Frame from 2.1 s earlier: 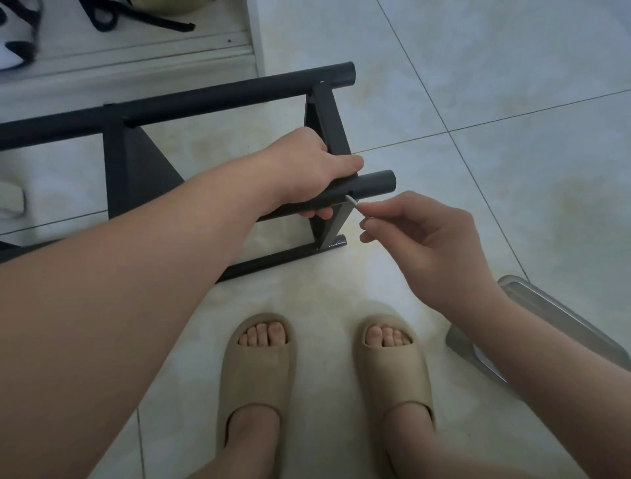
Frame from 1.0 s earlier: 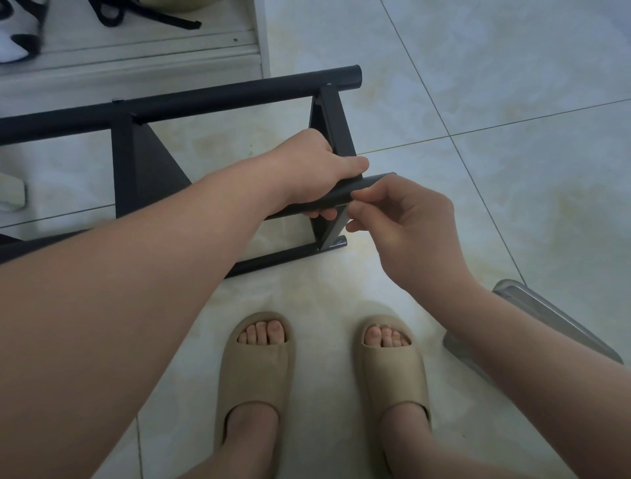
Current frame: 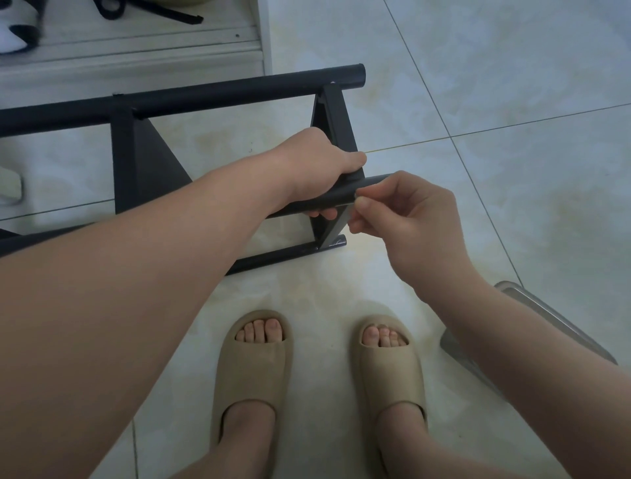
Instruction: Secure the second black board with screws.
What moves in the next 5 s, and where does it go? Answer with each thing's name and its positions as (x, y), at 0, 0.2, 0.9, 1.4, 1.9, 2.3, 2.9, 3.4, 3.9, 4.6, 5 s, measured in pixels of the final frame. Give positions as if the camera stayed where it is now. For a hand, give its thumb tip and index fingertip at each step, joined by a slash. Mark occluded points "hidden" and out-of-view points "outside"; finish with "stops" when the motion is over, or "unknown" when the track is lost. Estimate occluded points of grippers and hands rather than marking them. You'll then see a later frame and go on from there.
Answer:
black shelf rack with tube legs: (155, 173) (154, 172) (153, 169) (152, 171) (153, 172) (151, 171) (149, 171) (151, 171) (150, 171) (172, 197) (172, 197)
left hand: (362, 157)/(348, 190) (361, 158)/(347, 189) (360, 161)/(345, 184) (365, 163)/(345, 193) (364, 160)/(340, 191) (366, 162)/(341, 187) (359, 161)/(344, 188) (359, 161)/(345, 184) (359, 158)/(342, 185) (464, 289)/(452, 274) (473, 329)/(456, 315)
right hand: (362, 206)/(363, 207) (362, 204)/(360, 206) (363, 195)/(367, 207) (360, 193)/(367, 208) (361, 190)/(368, 211) (355, 198)/(363, 203) (359, 194)/(367, 204) (353, 193)/(374, 196) (358, 194)/(366, 182) (507, 302)/(496, 263) (485, 339)/(472, 323)

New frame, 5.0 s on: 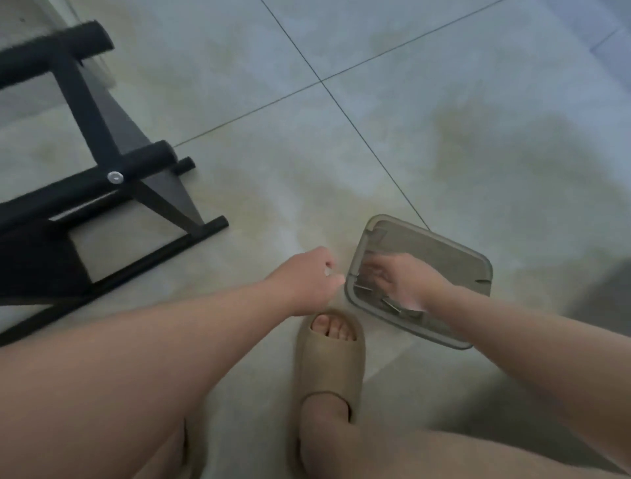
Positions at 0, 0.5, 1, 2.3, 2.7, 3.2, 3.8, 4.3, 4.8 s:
black shelf rack with tube legs: (49, 232) (49, 232) (49, 232) (20, 247) (28, 293) (58, 320) (54, 326) (65, 324) (66, 324)
silver screw: (115, 178) (115, 178) (115, 178) (146, 249) (200, 392) hidden hidden hidden hidden
left hand: (341, 273)/(333, 263) (349, 282)/(350, 271) (316, 233)/(316, 248) (64, 281)/outside (105, 402)/(39, 408) outside outside (163, 459)/(208, 476) (224, 459)/(219, 468)
right hand: (372, 277)/(363, 264) (358, 277)/(355, 272) (372, 237)/(371, 237) (144, 245)/(175, 236) (198, 397)/(232, 372) outside outside/(210, 369) outside/(217, 364) outside/(218, 364)

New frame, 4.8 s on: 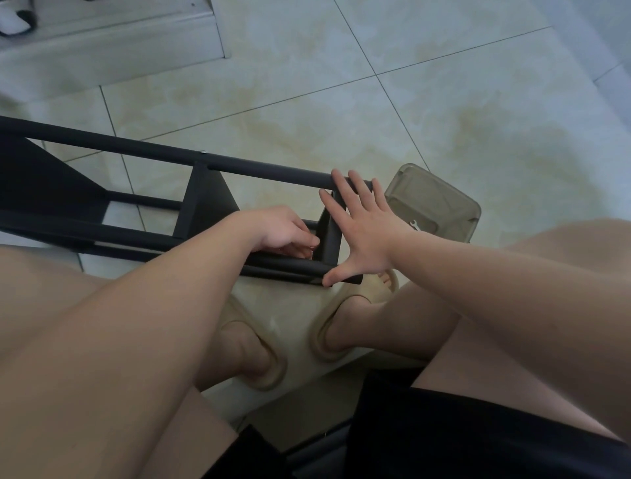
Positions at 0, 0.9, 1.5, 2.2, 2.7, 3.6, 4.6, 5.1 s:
left hand: (317, 243)/(312, 250) (322, 263)/(323, 271) (321, 262)/(320, 268) (318, 261)/(321, 266) (316, 260)/(319, 264) (320, 259)/(323, 264) stops

